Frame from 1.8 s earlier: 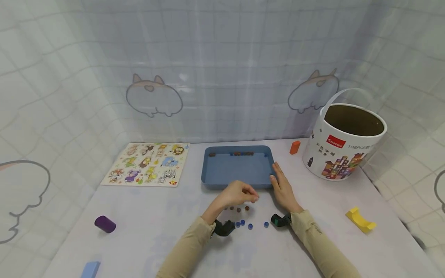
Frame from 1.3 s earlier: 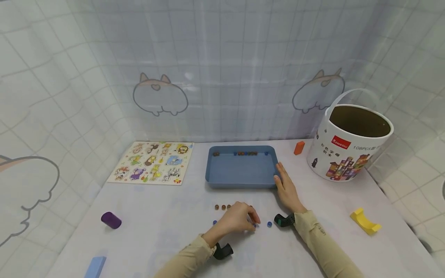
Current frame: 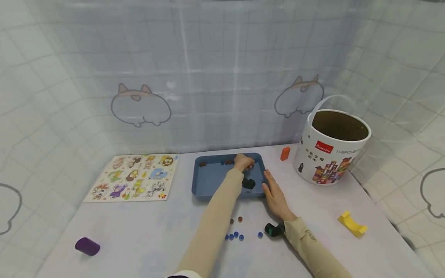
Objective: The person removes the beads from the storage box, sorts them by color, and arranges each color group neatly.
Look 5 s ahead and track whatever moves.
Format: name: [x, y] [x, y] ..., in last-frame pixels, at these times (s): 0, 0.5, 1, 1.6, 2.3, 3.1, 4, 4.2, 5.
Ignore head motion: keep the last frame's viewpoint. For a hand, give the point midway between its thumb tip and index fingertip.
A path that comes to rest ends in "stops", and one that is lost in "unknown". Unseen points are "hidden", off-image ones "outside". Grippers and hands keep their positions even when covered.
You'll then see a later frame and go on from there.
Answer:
blue bead: [256, 165] [256, 168] [253, 175] [251, 234] stops
brown bead: hidden hidden hidden [258, 165] [258, 165] [250, 166] [255, 167] [254, 173] [249, 220]
left hand: [248, 165] [254, 168] [251, 177] [247, 238] [247, 204] [247, 163] [251, 164] [250, 172] [245, 222]

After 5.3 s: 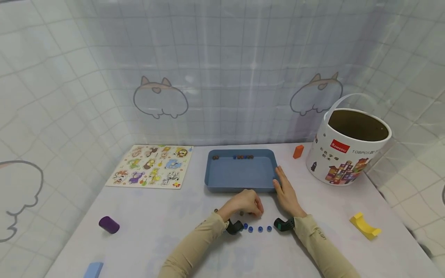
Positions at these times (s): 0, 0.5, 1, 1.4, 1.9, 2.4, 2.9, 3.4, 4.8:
brown bead: hidden hidden hidden hidden [249, 163] [253, 165] [267, 191] [267, 214] [266, 216]
left hand: [256, 216] [254, 174] [246, 155] [248, 155] [245, 164] [251, 164] [262, 193] [263, 216] [257, 161]

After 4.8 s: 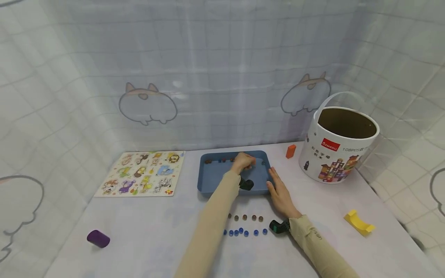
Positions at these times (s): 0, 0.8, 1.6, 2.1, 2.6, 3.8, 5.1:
brown bead: hidden [261, 164] [214, 189] [203, 216] [202, 220] stops
blue bead: hidden hidden [264, 167] [264, 167] [264, 167] [262, 170] [232, 171]
left hand: [250, 162] [258, 164] [209, 191] [197, 217] [200, 208] [258, 169] [226, 169]

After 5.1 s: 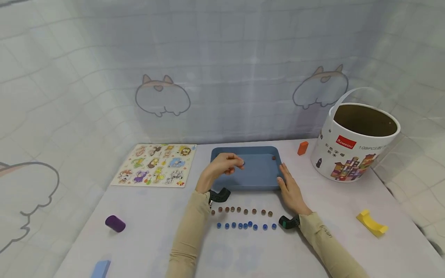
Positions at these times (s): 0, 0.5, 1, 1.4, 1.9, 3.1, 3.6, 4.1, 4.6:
blue bead: [243, 166] [219, 204] [212, 225] stops
brown bead: [274, 158] [274, 158] [274, 158] [274, 158] [274, 158] [274, 158] [260, 156] [214, 181] [206, 210]
left hand: [237, 164] [213, 203] [206, 227] [205, 220] [251, 161] [270, 159] [256, 155] [210, 181] [201, 211]

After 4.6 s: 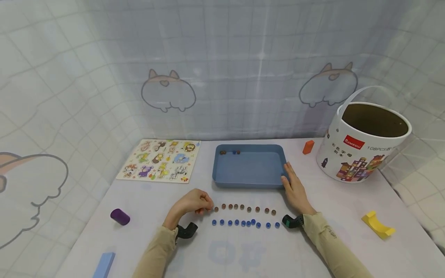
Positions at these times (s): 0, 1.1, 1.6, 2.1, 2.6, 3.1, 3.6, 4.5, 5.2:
brown bead: [238, 153] [238, 153] [238, 153] [238, 153] [237, 152] [237, 153] [249, 145] [277, 205] [281, 220]
left hand: [205, 208] [210, 170] stops
right hand: [278, 171] [280, 170] [278, 154] [239, 146] [231, 151] [232, 154] [243, 146] [273, 206] [272, 197]

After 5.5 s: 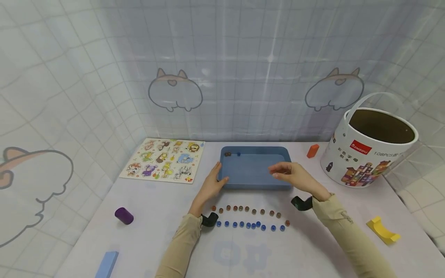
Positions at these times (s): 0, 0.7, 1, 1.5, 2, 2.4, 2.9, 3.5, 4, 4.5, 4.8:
blue bead: [238, 154] [238, 154] [238, 154] [239, 156] [255, 152] [272, 179] [290, 216] [290, 231] [292, 236] stops
right hand: [266, 173] [232, 149] [230, 152] [234, 158] [249, 155] [266, 180] [284, 214] [284, 231] [282, 223] [280, 215] [287, 232]

